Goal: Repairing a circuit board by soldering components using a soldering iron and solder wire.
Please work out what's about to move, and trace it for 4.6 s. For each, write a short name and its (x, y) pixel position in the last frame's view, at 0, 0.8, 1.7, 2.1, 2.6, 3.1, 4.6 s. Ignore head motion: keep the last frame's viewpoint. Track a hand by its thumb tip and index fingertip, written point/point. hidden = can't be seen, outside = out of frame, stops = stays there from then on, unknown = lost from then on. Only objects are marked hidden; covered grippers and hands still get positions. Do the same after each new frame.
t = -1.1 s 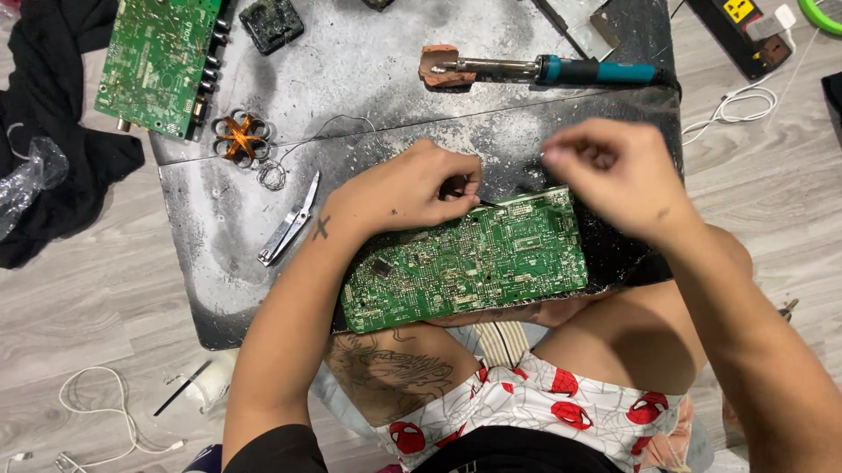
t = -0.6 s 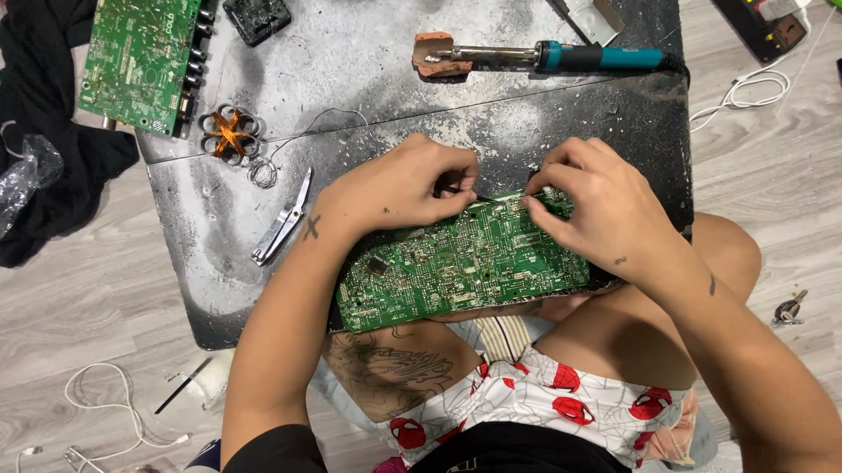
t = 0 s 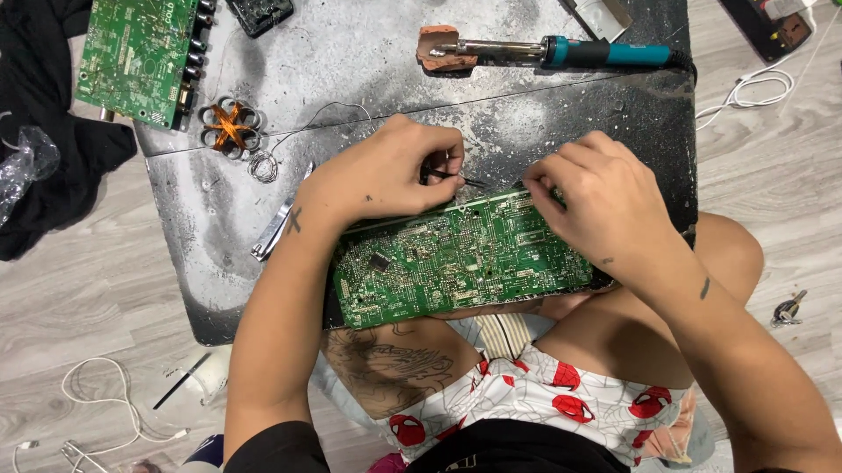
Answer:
black tweezers: (454, 177) (459, 171) (466, 182) (469, 187) stops
left hand: (449, 182)/(443, 176) (455, 174)/(448, 169) (462, 185)/(458, 181) (463, 190)/(459, 186) (461, 199)/(464, 193) stops
right hand: (537, 179)/(539, 175) (554, 199)/(538, 187) (558, 198)/(543, 182) (568, 203)/(547, 183) stops

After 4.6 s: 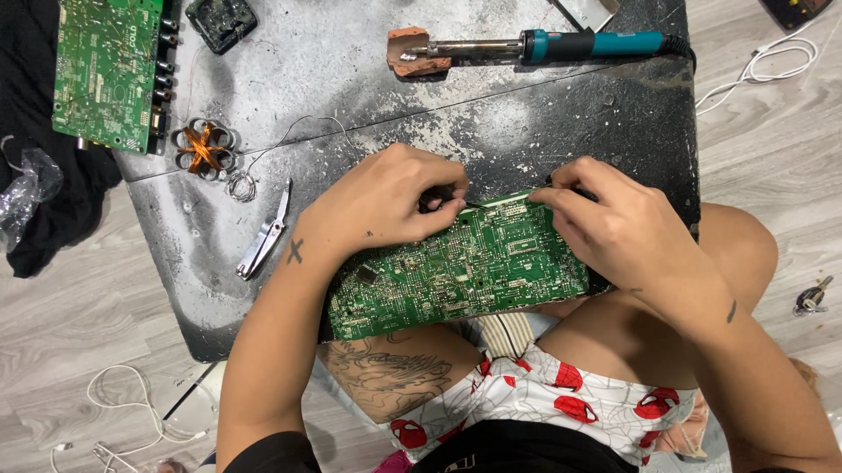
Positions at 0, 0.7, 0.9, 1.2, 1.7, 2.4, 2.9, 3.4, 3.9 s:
right hand: (562, 206)/(538, 190) (563, 207)/(542, 196) (562, 208)/(544, 199) (561, 206)/(544, 195) (561, 209)/(538, 195) (561, 200)/(544, 186) (561, 215)/(540, 194) (559, 233)/(539, 206) (554, 242)/(539, 224)

